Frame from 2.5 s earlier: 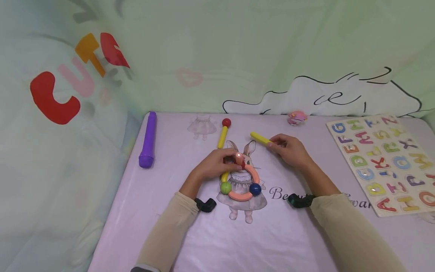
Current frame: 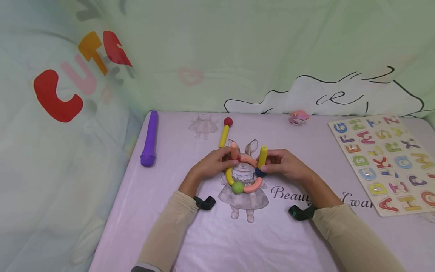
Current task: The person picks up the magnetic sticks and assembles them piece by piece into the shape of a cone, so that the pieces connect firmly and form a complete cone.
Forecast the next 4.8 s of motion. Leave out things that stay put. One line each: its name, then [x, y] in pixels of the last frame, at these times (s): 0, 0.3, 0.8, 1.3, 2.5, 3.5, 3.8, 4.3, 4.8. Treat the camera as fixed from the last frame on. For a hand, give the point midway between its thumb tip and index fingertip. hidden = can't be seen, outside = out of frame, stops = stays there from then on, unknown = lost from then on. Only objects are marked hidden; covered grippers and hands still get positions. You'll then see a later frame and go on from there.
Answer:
red magnetic ball: [228, 122] [228, 122] [228, 122] [228, 122] [228, 122] [228, 122] [228, 122] [231, 127] [230, 134]
left hand: [248, 161] [248, 161] [248, 161] [248, 161] [246, 163] [235, 126] [242, 121] [240, 127] [238, 134]

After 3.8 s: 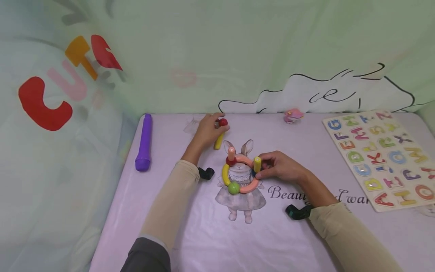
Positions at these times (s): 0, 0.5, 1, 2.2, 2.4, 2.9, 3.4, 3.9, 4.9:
yellow magnetic stick: [220, 139] [219, 130] [218, 135] [214, 135] [212, 135] [208, 137] [210, 152] [208, 155] [215, 164]
red magnetic ball: [223, 123] [226, 128] [225, 135] [221, 138] [219, 140] stops
left hand: [237, 121] [235, 128] [233, 135] [229, 134] [227, 134] [223, 137] [223, 140] [219, 143] [228, 162]

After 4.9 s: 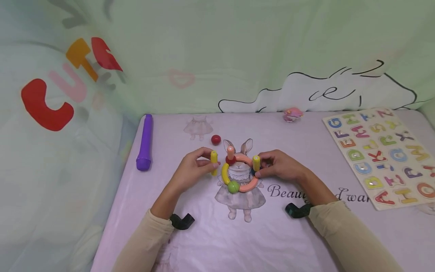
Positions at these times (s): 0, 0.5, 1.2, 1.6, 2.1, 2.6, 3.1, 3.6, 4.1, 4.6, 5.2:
yellow magnetic stick: [214, 163] [226, 172] [233, 175] stops
left hand: [227, 161] [239, 171] [246, 175] [246, 175] [246, 179] [246, 180] [246, 180] [245, 181] [245, 181] [245, 180] [234, 166]

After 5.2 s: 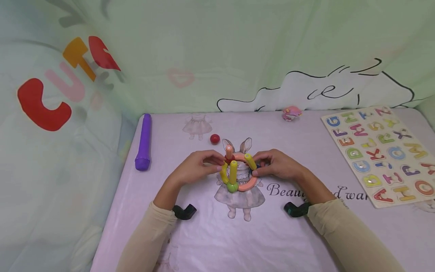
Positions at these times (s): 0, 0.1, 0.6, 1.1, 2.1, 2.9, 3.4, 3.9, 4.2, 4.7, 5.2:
red magnetic ball: [215, 139] [215, 139] [215, 139] [214, 139] [215, 138] [223, 136] [228, 143] [228, 145] [230, 145] [239, 150] [243, 153]
left hand: [233, 165] [231, 161] [225, 140] [228, 135] [227, 137] [234, 136] [239, 144] [240, 146] [242, 147] [252, 152] [254, 154]

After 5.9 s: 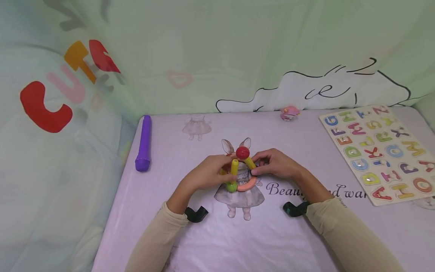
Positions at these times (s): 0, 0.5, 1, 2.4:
yellow magnetic stick: [235, 169] [232, 156] stops
red magnetic ball: [243, 153] [249, 146] [243, 148] [244, 146]
ring of curved magnetic sticks and balls: [239, 173] [239, 166] stops
left hand: [247, 172] [243, 159] [245, 160] [241, 165]

